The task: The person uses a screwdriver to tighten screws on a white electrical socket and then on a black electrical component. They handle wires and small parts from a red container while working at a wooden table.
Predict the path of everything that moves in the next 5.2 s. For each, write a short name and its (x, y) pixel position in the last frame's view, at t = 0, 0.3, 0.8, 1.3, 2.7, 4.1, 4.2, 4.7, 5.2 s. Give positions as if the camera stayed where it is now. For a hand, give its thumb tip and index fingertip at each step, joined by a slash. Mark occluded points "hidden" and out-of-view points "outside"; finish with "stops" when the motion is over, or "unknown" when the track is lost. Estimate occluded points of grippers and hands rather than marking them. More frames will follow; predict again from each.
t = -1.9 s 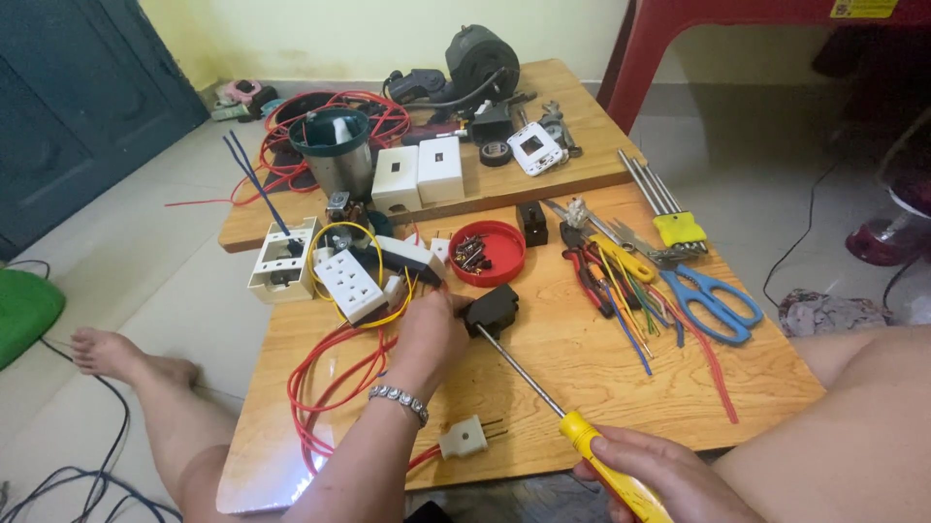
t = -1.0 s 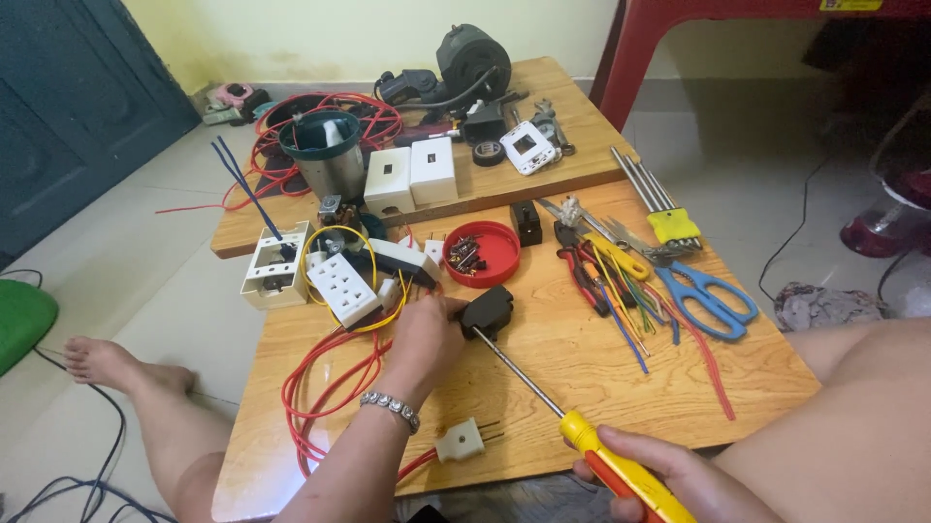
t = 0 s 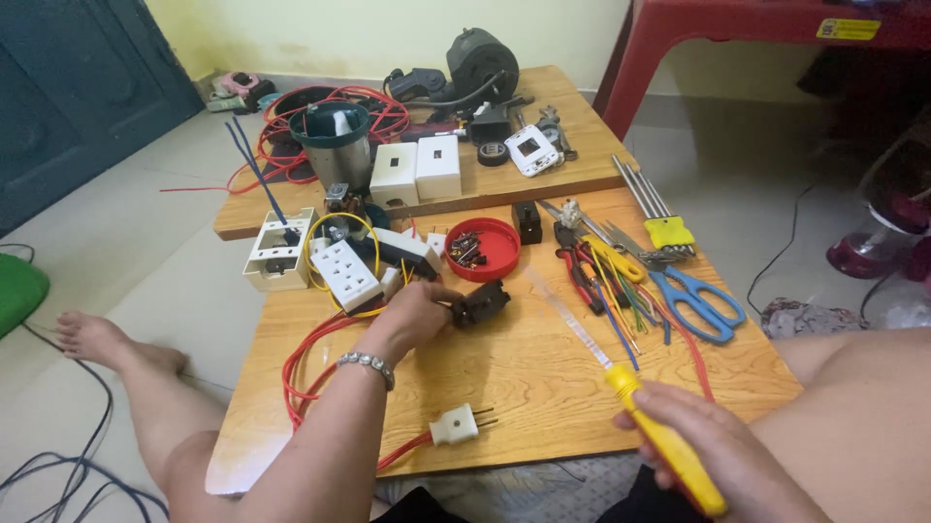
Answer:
yellow and red screwdriver: (617, 375) (612, 347) (567, 307) (557, 310) (557, 310) (612, 382) (613, 395) (601, 395) (579, 410)
black electrical component: (483, 302) (500, 306) (518, 298) (517, 299) (517, 299) (514, 291) (515, 291) (516, 288) (524, 300)
short blue wire: (621, 334) (621, 334) hidden hidden (555, 292) hidden hidden hidden hidden
left hand: (438, 318)/(462, 304) (459, 320)/(480, 310) (487, 308)/(498, 294) (488, 323)/(486, 285) (463, 289)/(469, 273) (496, 316)/(479, 295) (492, 315)/(485, 279) (484, 315)/(490, 279) (495, 311)/(494, 292)
right hand: (643, 394)/(622, 399) (621, 378)/(623, 371) (562, 335)/(581, 307) (615, 314)/(622, 316) (566, 320)/(574, 316) (657, 416)/(660, 413) (654, 436)/(664, 435) (640, 423)/(628, 448) (627, 427)/(600, 465)

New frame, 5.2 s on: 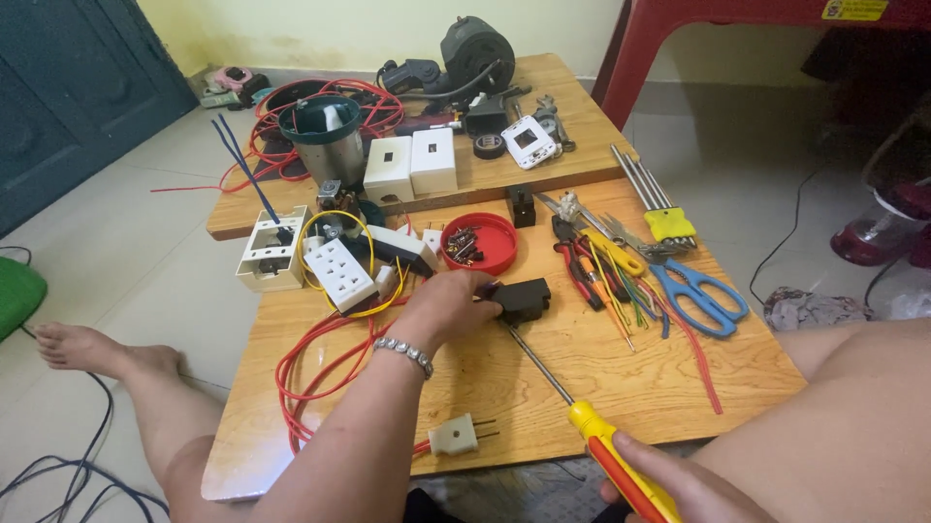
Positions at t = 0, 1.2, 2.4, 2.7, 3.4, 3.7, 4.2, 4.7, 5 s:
yellow and red screwdriver: (577, 411) (572, 401) (581, 407) (573, 421) (563, 430) (566, 421) (569, 427) (575, 431) (579, 431)
black electrical component: (519, 299) (514, 293) (513, 286) (512, 292) (513, 294) (512, 279) (516, 273) (518, 282) (519, 282)
left hand: (489, 311)/(489, 292) (488, 304)/(481, 296) (489, 300)/(478, 294) (487, 305)/(477, 295) (489, 308)/(477, 299) (485, 290)/(475, 287) (488, 285)/(477, 286) (490, 293)/(478, 290) (492, 292)/(479, 291)
right hand: (627, 428)/(600, 467) (628, 424)/(578, 444) (580, 442)/(605, 414) (571, 463)/(585, 441) (553, 418)/(541, 436) (554, 416)/(558, 436) (543, 395)/(550, 405) (547, 391)/(538, 405) (548, 397)/(555, 410)

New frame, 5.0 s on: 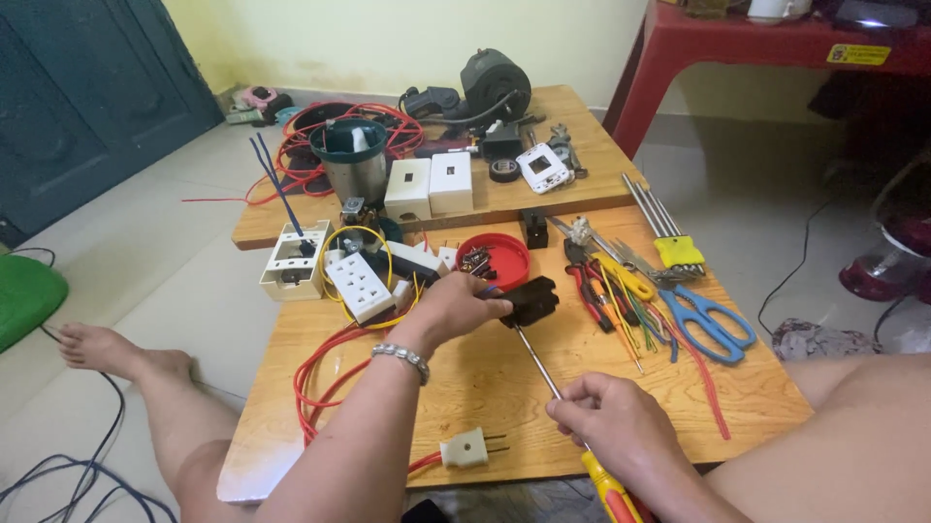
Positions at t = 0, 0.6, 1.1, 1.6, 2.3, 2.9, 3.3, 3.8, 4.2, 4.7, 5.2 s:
yellow and red screwdriver: (585, 446) (589, 442) (582, 445) (583, 450) (570, 429) (577, 441) (598, 390) (585, 386) (595, 372) stops
black electrical component: (529, 301) (505, 291) (522, 300) (529, 300) (527, 304) (504, 303) (526, 321) (535, 324) (546, 323) stops
short blue wire: hidden hidden hidden hidden hidden hidden hidden (491, 335) (476, 320) (490, 292) (488, 292)
left hand: (504, 310)/(491, 309) (479, 302)/(484, 310) (495, 309)/(485, 309) (503, 312)/(491, 303) (505, 316)/(496, 306) (483, 310)/(473, 318) (508, 334)/(499, 323) (474, 333)/(482, 310) (492, 370)/(504, 351) (490, 347)/(499, 332) (486, 357)/(502, 335)
right hand: (555, 411)/(562, 425) (565, 391)/(540, 396) (556, 394)/(533, 411) (551, 406)/(546, 423) (550, 410)/(564, 426) (545, 406)/(551, 421) (565, 334)/(563, 341) (525, 352)/(557, 313) (543, 334)/(575, 324) (548, 321)/(572, 323) (546, 323)/(571, 322)

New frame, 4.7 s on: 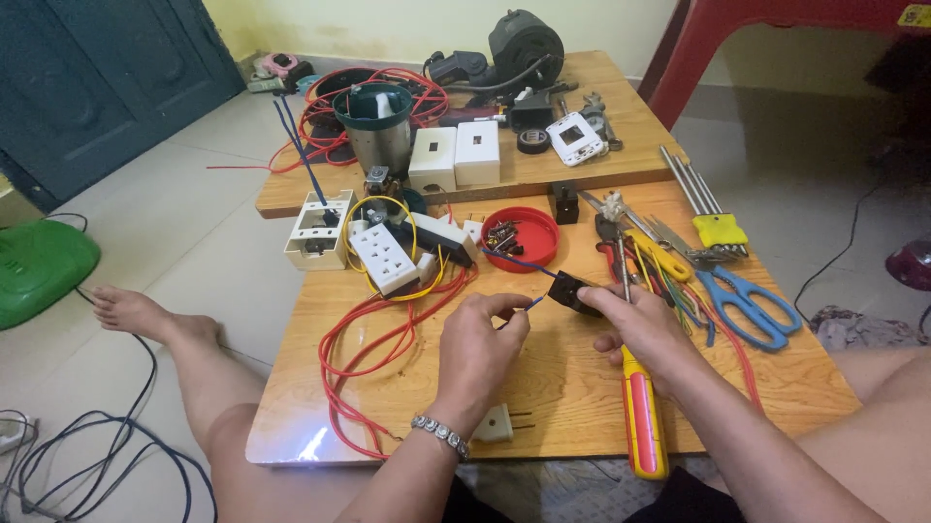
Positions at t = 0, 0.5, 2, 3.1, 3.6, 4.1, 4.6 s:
yellow and red screwdriver: (631, 353) (630, 353) (608, 361) (609, 359) (613, 351) (648, 361) (635, 437)
black electrical component: (573, 293) (573, 292) (564, 299) (550, 301) (555, 298) stops
short blue wire: (519, 261) (517, 262) (499, 309) hidden hidden hidden hidden
short blue wire: (524, 308) (528, 307) (507, 316) hidden hidden hidden hidden
left hand: (519, 318)/(528, 303) (514, 328)/(531, 306) (537, 335)/(535, 342) (520, 319)/(522, 303) (525, 326)/(526, 295) (539, 321)/(537, 291) (531, 313)/(533, 284)
right hand: (580, 293)/(603, 297) (577, 295)/(602, 296) (553, 316)/(591, 296) (561, 313)/(578, 301) (573, 307)/(592, 290) (622, 318)/(613, 298) (621, 430)/(605, 395)

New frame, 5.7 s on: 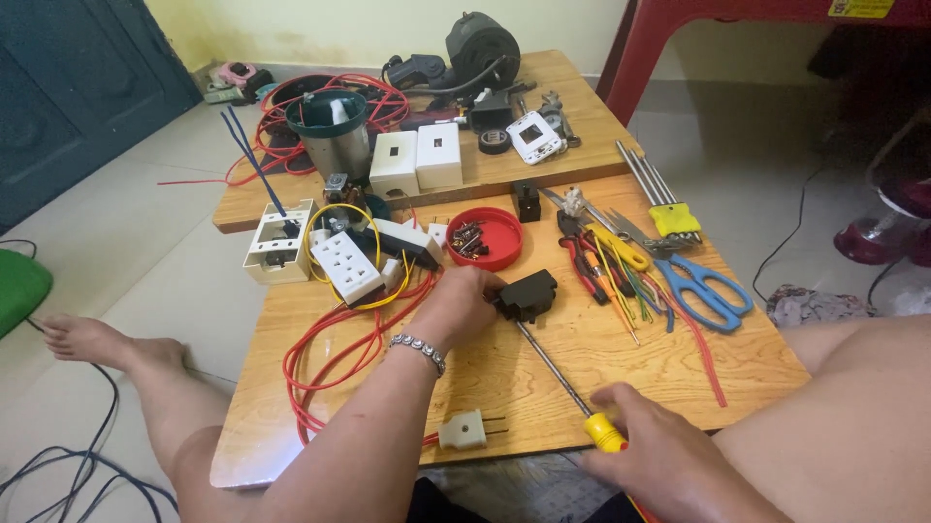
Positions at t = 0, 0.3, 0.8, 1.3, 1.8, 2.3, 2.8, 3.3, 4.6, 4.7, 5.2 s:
yellow and red screwdriver: (595, 421) (602, 422) (599, 415) (591, 419) (582, 425) (579, 431) (566, 434) (566, 432) (571, 434) (571, 434) (567, 427)
black electrical component: (527, 295) (522, 290) (522, 292) (515, 296) (505, 300) stops
left hand: (487, 312)/(504, 291) (485, 312)/(497, 292) (487, 313)/(496, 295) (480, 312)/(492, 296) (465, 318)/(482, 304) (465, 320)/(482, 305) (460, 317)/(478, 304) stops
right hand: (587, 466)/(602, 407) (603, 452)/(612, 437) (599, 444)/(611, 427) (592, 437)/(590, 434) (601, 426)/(588, 440) (575, 461)/(597, 451) (549, 466)/(579, 443) (575, 425)/(574, 454) (556, 495)/(590, 443) (574, 495)/(598, 445) (590, 435)/(569, 451)

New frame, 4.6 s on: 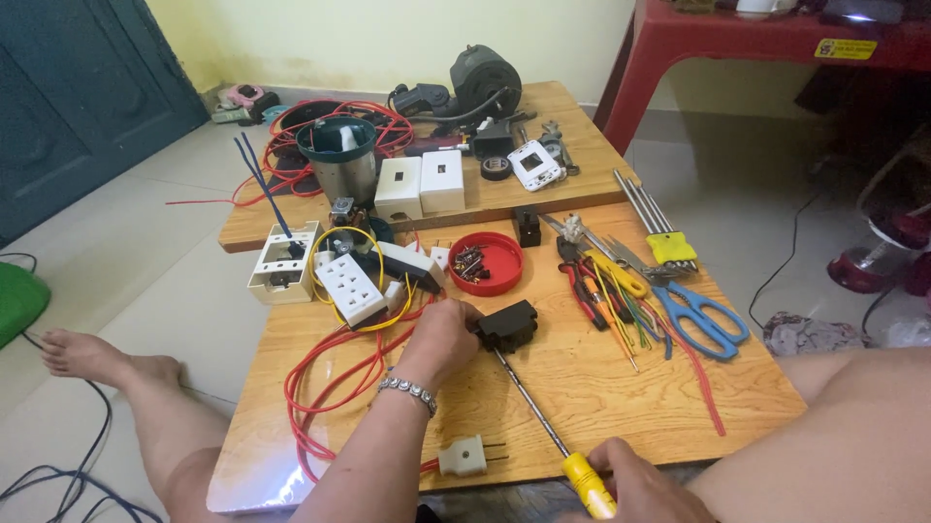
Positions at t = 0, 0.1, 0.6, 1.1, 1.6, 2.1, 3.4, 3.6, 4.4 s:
yellow and red screwdriver: (572, 461) (572, 460) (567, 453) (585, 442) (591, 443) (591, 446) (567, 454) (570, 454) (578, 445)
right hand: outside/(590, 470) outside/(599, 473) (591, 461)/(570, 479) (600, 478)/(603, 449) (610, 475)/(610, 457) (613, 483)/(607, 458) (601, 473)/(571, 490) (586, 500)/(584, 473) (618, 458)/(579, 474)

